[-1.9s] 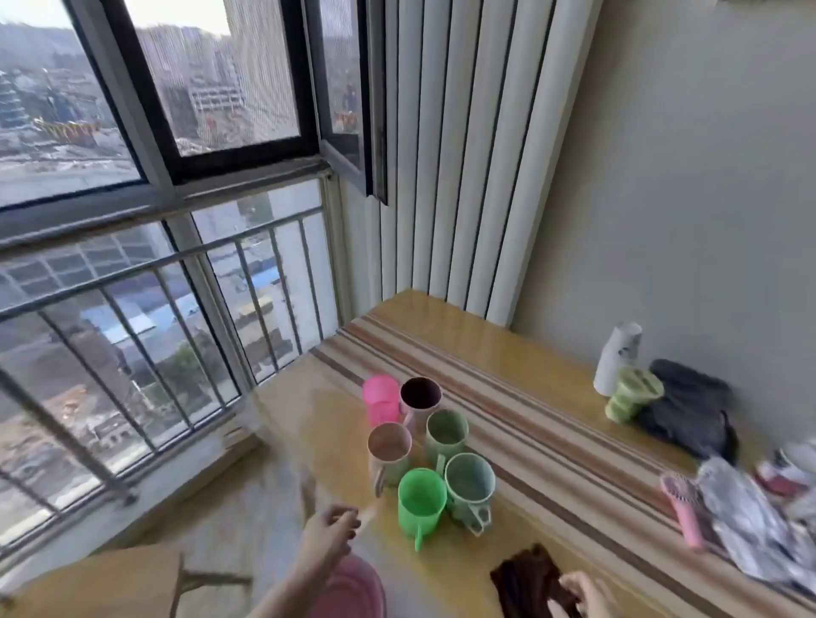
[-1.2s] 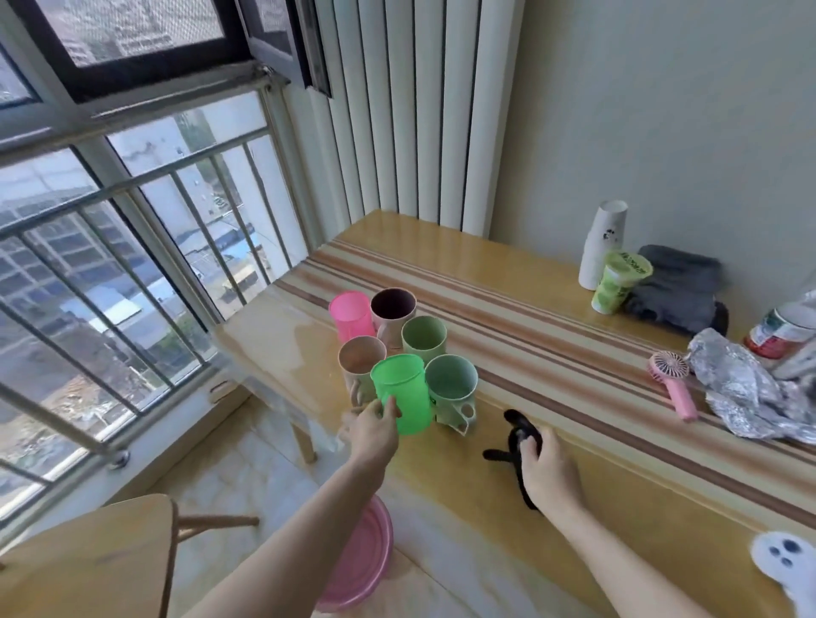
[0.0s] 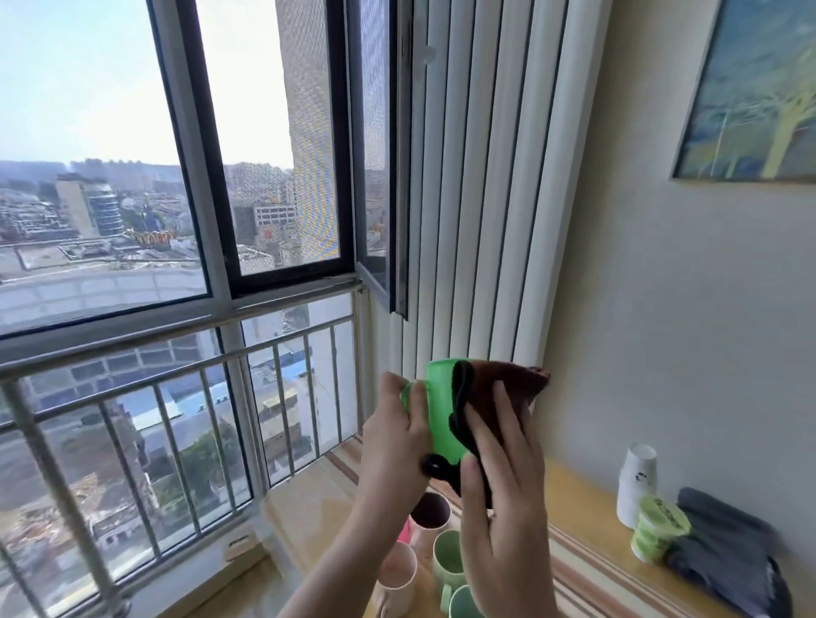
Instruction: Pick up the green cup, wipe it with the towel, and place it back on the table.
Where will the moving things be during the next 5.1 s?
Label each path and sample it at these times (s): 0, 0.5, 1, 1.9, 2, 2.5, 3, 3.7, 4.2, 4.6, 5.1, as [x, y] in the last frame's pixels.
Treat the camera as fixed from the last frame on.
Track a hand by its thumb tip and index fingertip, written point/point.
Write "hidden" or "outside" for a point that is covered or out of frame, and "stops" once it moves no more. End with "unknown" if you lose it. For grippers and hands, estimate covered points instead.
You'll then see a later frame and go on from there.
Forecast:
bright green plastic cup: [442, 405] [486, 419] [495, 417] [477, 395] [468, 393] [488, 416] [486, 418] [482, 394] [481, 427] [419, 501] outside
brown towel with black trim: [491, 410] [536, 435] [548, 426] [518, 435] [510, 461] [556, 422] [534, 420] [481, 496] [528, 450] [532, 551] outside
left hand: [418, 373]/[417, 390] [440, 392]/[454, 396] [527, 412]/[498, 392] [500, 384]/[476, 374] [481, 379]/[461, 377] [499, 390]/[484, 388] [474, 396]/[504, 401] [485, 410]/[466, 372] [502, 436]/[470, 403] [443, 522]/[406, 472] outside/[395, 614]
right hand: [470, 453]/[470, 399] [504, 442]/[539, 376] [523, 441]/[542, 378] [503, 474]/[509, 416] [523, 505]/[509, 449] [545, 435]/[550, 376] [537, 437]/[531, 378] [511, 463]/[496, 438] [534, 450]/[536, 406] [546, 524]/[542, 498] [530, 614]/[532, 597]

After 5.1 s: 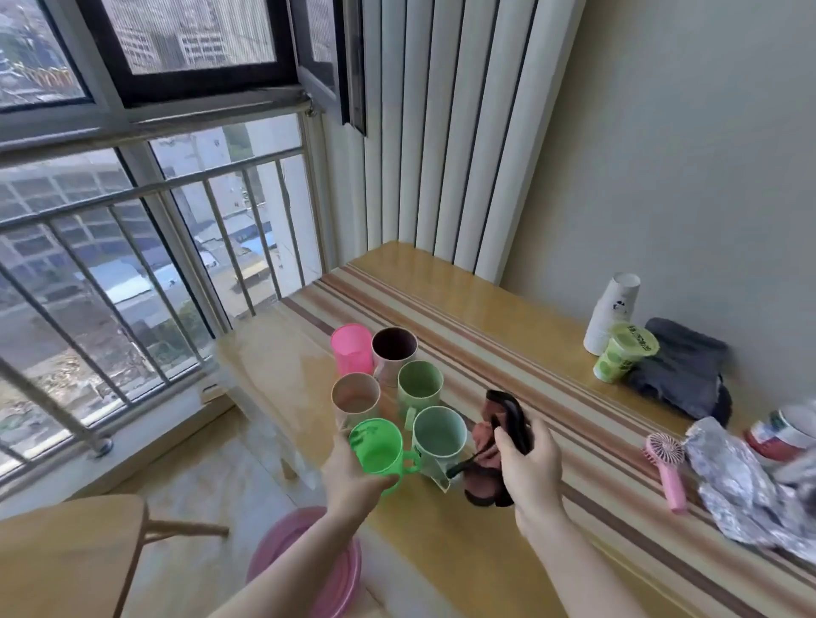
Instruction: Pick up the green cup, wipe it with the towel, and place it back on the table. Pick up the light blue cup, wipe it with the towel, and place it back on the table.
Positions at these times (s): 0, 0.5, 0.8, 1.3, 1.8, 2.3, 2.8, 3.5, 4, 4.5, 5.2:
bright green plastic cup: [379, 454] [417, 440] [400, 439] stops
light blue cup: [440, 443] [440, 443] [440, 443] [491, 433] [500, 280] [566, 203] [599, 148] [604, 108] [556, 127] [547, 184] hidden
brown towel with black trim: [493, 449] [524, 456] [548, 453] [589, 436] [567, 276] [642, 195] [680, 146] [682, 129] [645, 123] [755, 138] hidden
left hand: [400, 480]/[356, 437] [448, 485]/[413, 442] [471, 480]/[438, 486] [466, 401]/[474, 408] [475, 254]/[522, 281] [447, 168]/[498, 190] [582, 69]/[540, 88] [593, 88]/[572, 100] [560, 99]/[545, 129] [529, 98]/[529, 164] unknown
right hand: [497, 428]/[501, 414] [535, 427]/[533, 420] [561, 425]/[562, 414] [603, 410]/[597, 400] [528, 311]/[525, 250] [635, 214]/[636, 130] [682, 164]/[678, 90] [675, 141]/[690, 66] [636, 148]/[666, 67] [815, 114]/[809, 32] unknown

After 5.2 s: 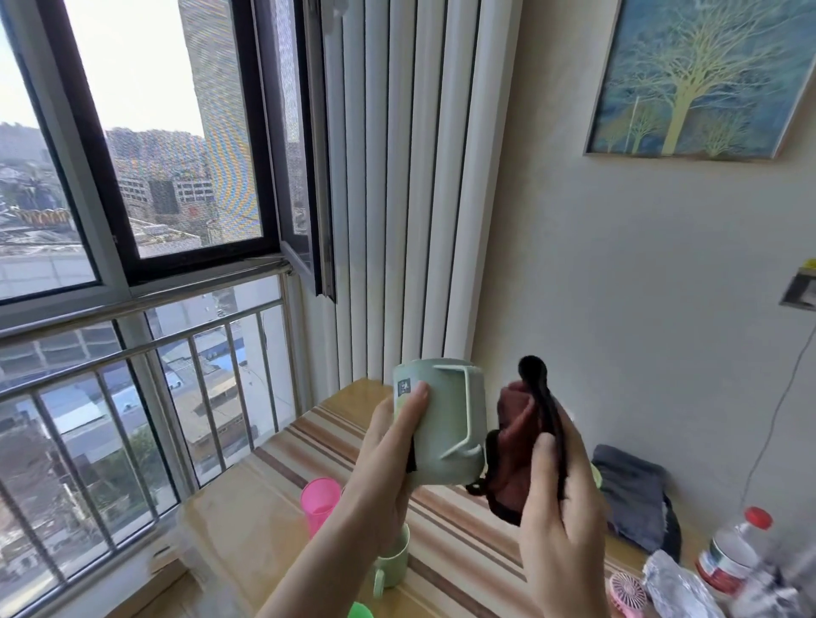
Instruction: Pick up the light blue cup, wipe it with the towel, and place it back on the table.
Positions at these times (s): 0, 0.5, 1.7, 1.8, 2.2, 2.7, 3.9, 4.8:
light blue cup: hidden hidden [466, 465] [459, 461] [450, 438] [431, 411] [464, 514] [447, 605]
brown towel with black trim: hidden hidden hidden hidden hidden [456, 517] [525, 562] [500, 589]

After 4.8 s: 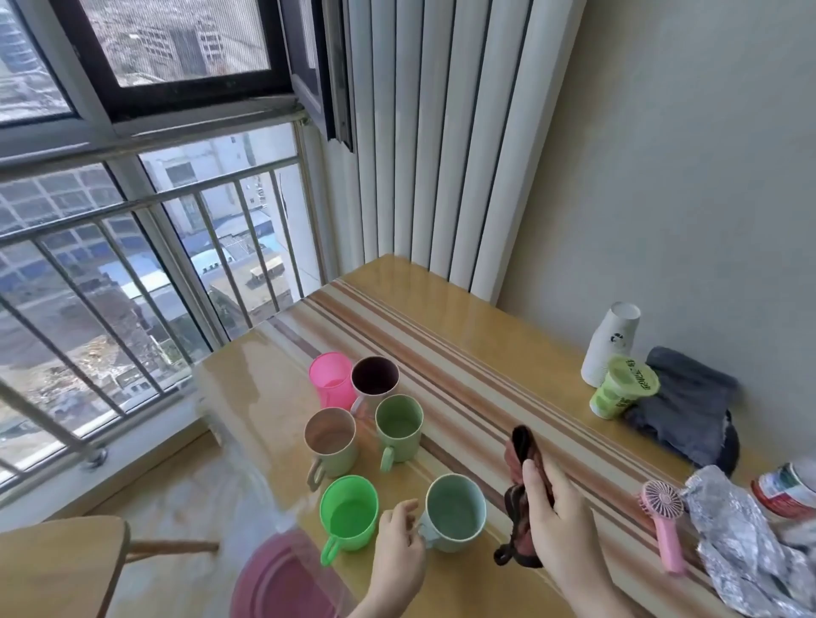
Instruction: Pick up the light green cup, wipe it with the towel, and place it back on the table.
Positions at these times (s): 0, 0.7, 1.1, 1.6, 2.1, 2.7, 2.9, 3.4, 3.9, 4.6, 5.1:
light green SMILE cup: [399, 427] [408, 406] [463, 307] [448, 66] hidden hidden hidden hidden outside [441, 64] [422, 43]
brown towel with black trim: [522, 497] [533, 456] [534, 381] [511, 292] [582, 269] [579, 185] [562, 158] [513, 167] [471, 235] [605, 177] [561, 261]
left hand: [412, 532]/[423, 506] [396, 439]/[385, 445] [427, 324]/[439, 357] [487, 116]/[476, 207] [583, 86]/[440, 42] outside outside outside [515, 2]/[473, 75] [497, 89]/[461, 131] [444, 26]/[444, 120]
right hand: [526, 462]/[515, 436] [545, 422]/[532, 398] [542, 366]/[545, 311] [576, 180]/[577, 113] [672, 78]/[653, 26] outside outside [555, 56]/outside [591, 132]/[569, 31] outside/[560, 89] [628, 186]/[635, 111]

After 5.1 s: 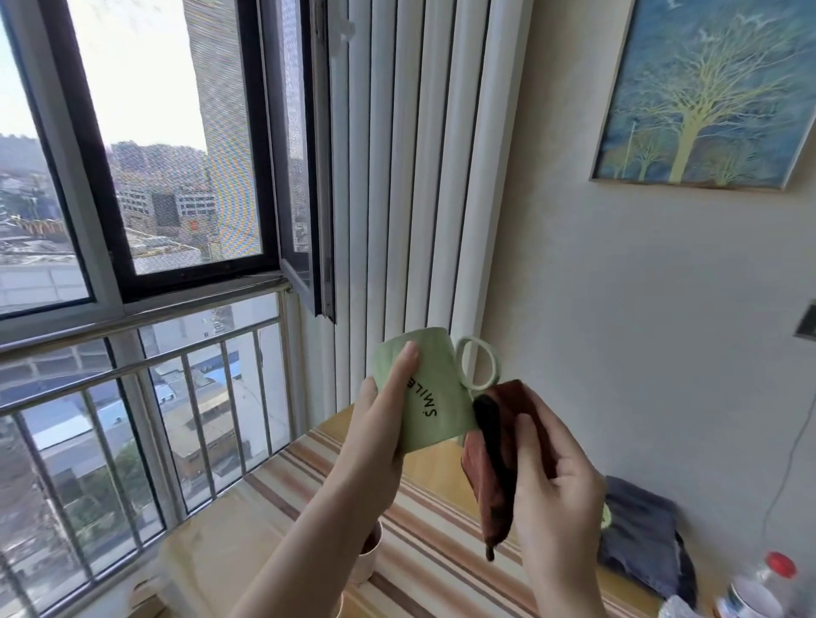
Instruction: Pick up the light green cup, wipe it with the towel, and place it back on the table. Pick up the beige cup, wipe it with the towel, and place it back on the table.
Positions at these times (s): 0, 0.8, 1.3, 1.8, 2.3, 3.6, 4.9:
light green SMILE cup: [427, 389] [458, 417] [471, 413] [456, 431] [460, 419] [430, 559] [407, 574]
brown towel with black trim: [498, 459] [493, 420] [502, 430] [491, 433] [482, 499] [498, 548] [473, 522]
left hand: [427, 347]/[423, 361] [434, 358]/[482, 375] [426, 366]/[455, 363] [415, 374]/[464, 393] [488, 439]/[458, 378] [453, 584]/[424, 536] [448, 463]/[471, 460]
right hand: [524, 416]/[519, 385] [489, 420]/[501, 364] [519, 411]/[525, 361] [503, 421]/[508, 370] [511, 406]/[462, 414] [505, 510]/[491, 500] [523, 522]/[497, 463]

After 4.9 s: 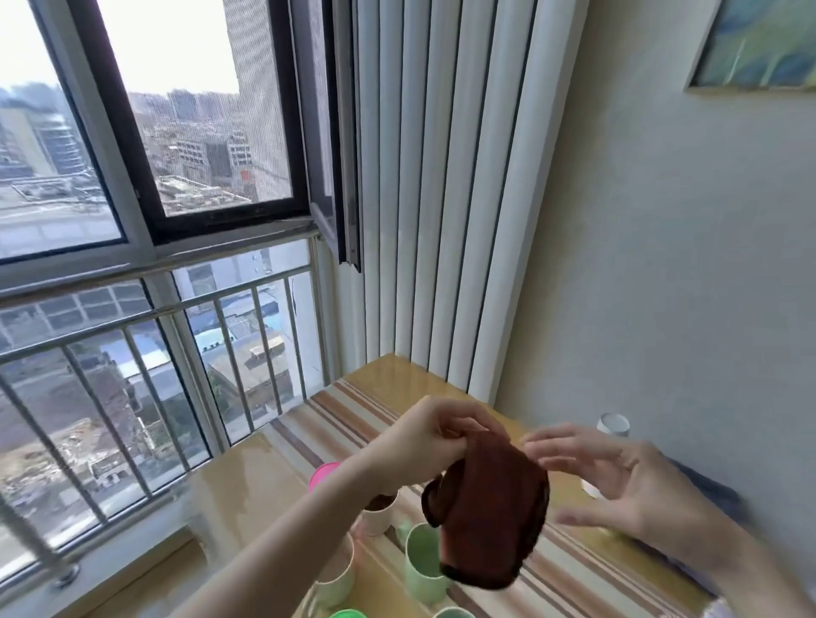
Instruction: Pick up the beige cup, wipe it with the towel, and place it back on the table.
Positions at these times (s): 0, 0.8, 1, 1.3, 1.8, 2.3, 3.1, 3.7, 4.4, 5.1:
beige HOPE cup: [335, 572] [335, 572] [335, 572] [329, 555] [362, 436] [437, 382] [473, 365] [438, 335] [422, 371] [424, 353]
brown towel with black trim: [488, 510] [463, 494] [446, 497] [428, 510] [426, 410] [476, 384] [527, 365] [490, 349] [630, 383] [544, 376]
left hand: [464, 438]/[492, 437] [323, 520]/[305, 507] [325, 578]/[296, 579] [321, 574]/[324, 582] [311, 415]/[339, 431] [390, 343]/[426, 360] [454, 347]/[425, 312] [464, 322]/[443, 299] [438, 350]/[428, 335] [407, 319]/[452, 332]
right hand: [549, 527]/[522, 448] [467, 459]/[462, 465] [445, 456]/[450, 474] [435, 479]/[431, 484] [416, 423]/[419, 378] [470, 380]/[480, 316] [518, 369]/[540, 294] [448, 353]/[517, 263] [635, 373]/[631, 329] [562, 375]/[561, 312]

